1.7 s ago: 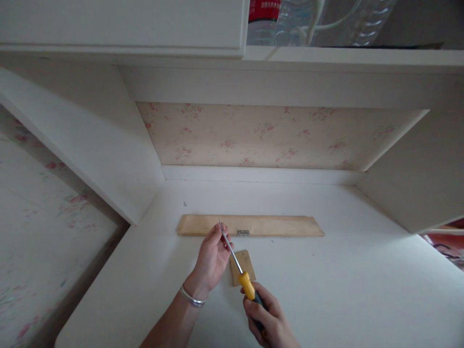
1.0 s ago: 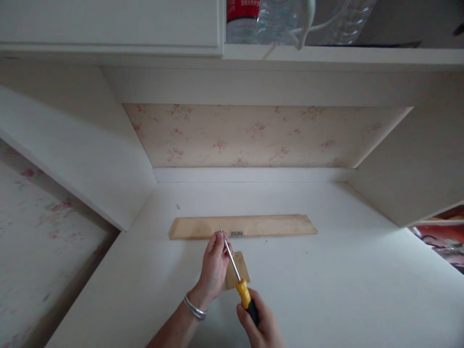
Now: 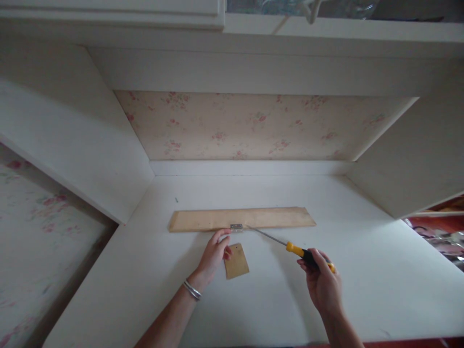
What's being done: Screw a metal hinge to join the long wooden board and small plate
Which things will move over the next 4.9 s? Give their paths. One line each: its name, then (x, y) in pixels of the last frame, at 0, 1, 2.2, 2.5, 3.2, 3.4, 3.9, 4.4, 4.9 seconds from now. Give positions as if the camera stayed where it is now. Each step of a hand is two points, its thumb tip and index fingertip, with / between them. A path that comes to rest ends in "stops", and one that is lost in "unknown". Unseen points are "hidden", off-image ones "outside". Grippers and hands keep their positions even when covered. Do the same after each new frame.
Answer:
yellow and black screwdriver: (294, 248) (281, 237) (287, 238) (294, 240) (274, 218) (272, 221) (260, 218) (251, 214) (236, 210)
small wooden plate: (236, 261) (236, 260) (240, 242) stops
small metal screw: (247, 226) (245, 230) (250, 228) (255, 230) (241, 222) (241, 226) (234, 226) (232, 226) (227, 228)
left hand: (231, 238)/(231, 232) (234, 282)/(227, 244) (236, 237)/(237, 234) (237, 235)/(239, 232) (235, 235)/(237, 233) stops
right hand: (313, 252)/(313, 251) (295, 232)/(294, 234) (303, 235)/(301, 236) (312, 237)/(310, 240) (293, 206)/(292, 209) (288, 208)/(288, 210) (271, 204)/(273, 205) (256, 200)/(259, 202) (231, 197)/(238, 194)

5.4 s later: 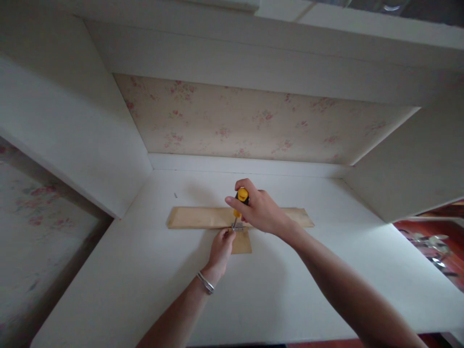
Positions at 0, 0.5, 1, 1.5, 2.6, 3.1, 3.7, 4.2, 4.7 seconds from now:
right hand: (230, 199)/(235, 191) (230, 196)/(232, 191) (231, 202)/(233, 189) (229, 201)/(238, 192) (231, 202)/(240, 188) (232, 203)/(241, 190) (231, 202)/(243, 191) (233, 203)/(241, 191) (234, 208)/(234, 191)

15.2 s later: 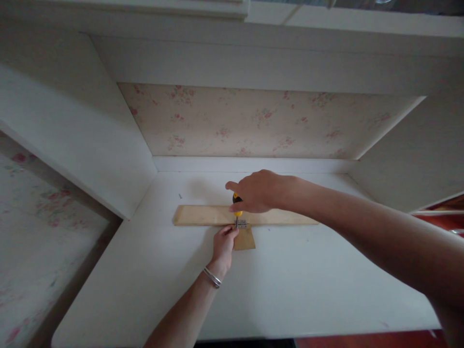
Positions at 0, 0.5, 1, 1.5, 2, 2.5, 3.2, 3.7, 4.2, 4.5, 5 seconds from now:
yellow and black screwdriver: (238, 212) (238, 211) (239, 211) (237, 212) (238, 213) (250, 202) (291, 244) (282, 241) (282, 242) (288, 242) (299, 250)
left hand: (240, 230)/(240, 228) (240, 230)/(240, 228) (241, 229)/(240, 228) (240, 230)/(239, 227) (240, 234)/(241, 227) (241, 232)/(241, 227) (238, 241)/(233, 229) (238, 249)/(234, 234) (237, 248)/(234, 235) (235, 245)/(231, 239) (187, 196)/(179, 203)
right hand: (232, 209)/(233, 193) (232, 207)/(238, 195) (228, 205)/(236, 191) (229, 213)/(233, 192) (225, 203)/(242, 194) (261, 189)/(274, 200) (317, 246)/(314, 258) (305, 244)/(301, 252) (305, 243)/(301, 251) (314, 245)/(310, 254) (329, 261)/(323, 268)

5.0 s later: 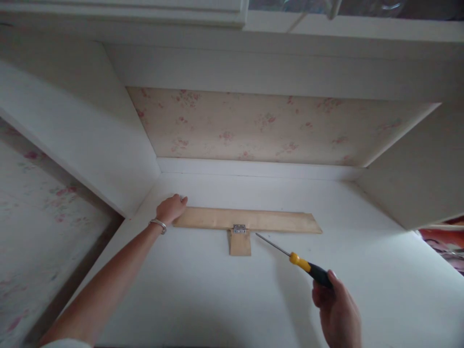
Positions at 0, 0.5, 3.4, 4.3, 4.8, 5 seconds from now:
yellow and black screwdriver: (298, 260) (286, 272) (243, 291) (277, 265) (283, 239) (275, 230)
small metal screw: hidden hidden (222, 233) (245, 216) (244, 235) (242, 229)
left hand: (187, 198)/(179, 204) (186, 197)/(182, 202) (223, 236)/(226, 243) (229, 236)/(231, 241) (236, 237)/(235, 243) (236, 237)/(235, 242)
right hand: (329, 275)/(323, 281) (318, 288)/(307, 289) (239, 323)/(240, 307) (282, 291)/(282, 268) (302, 234)/(311, 230) (288, 223)/(295, 219)

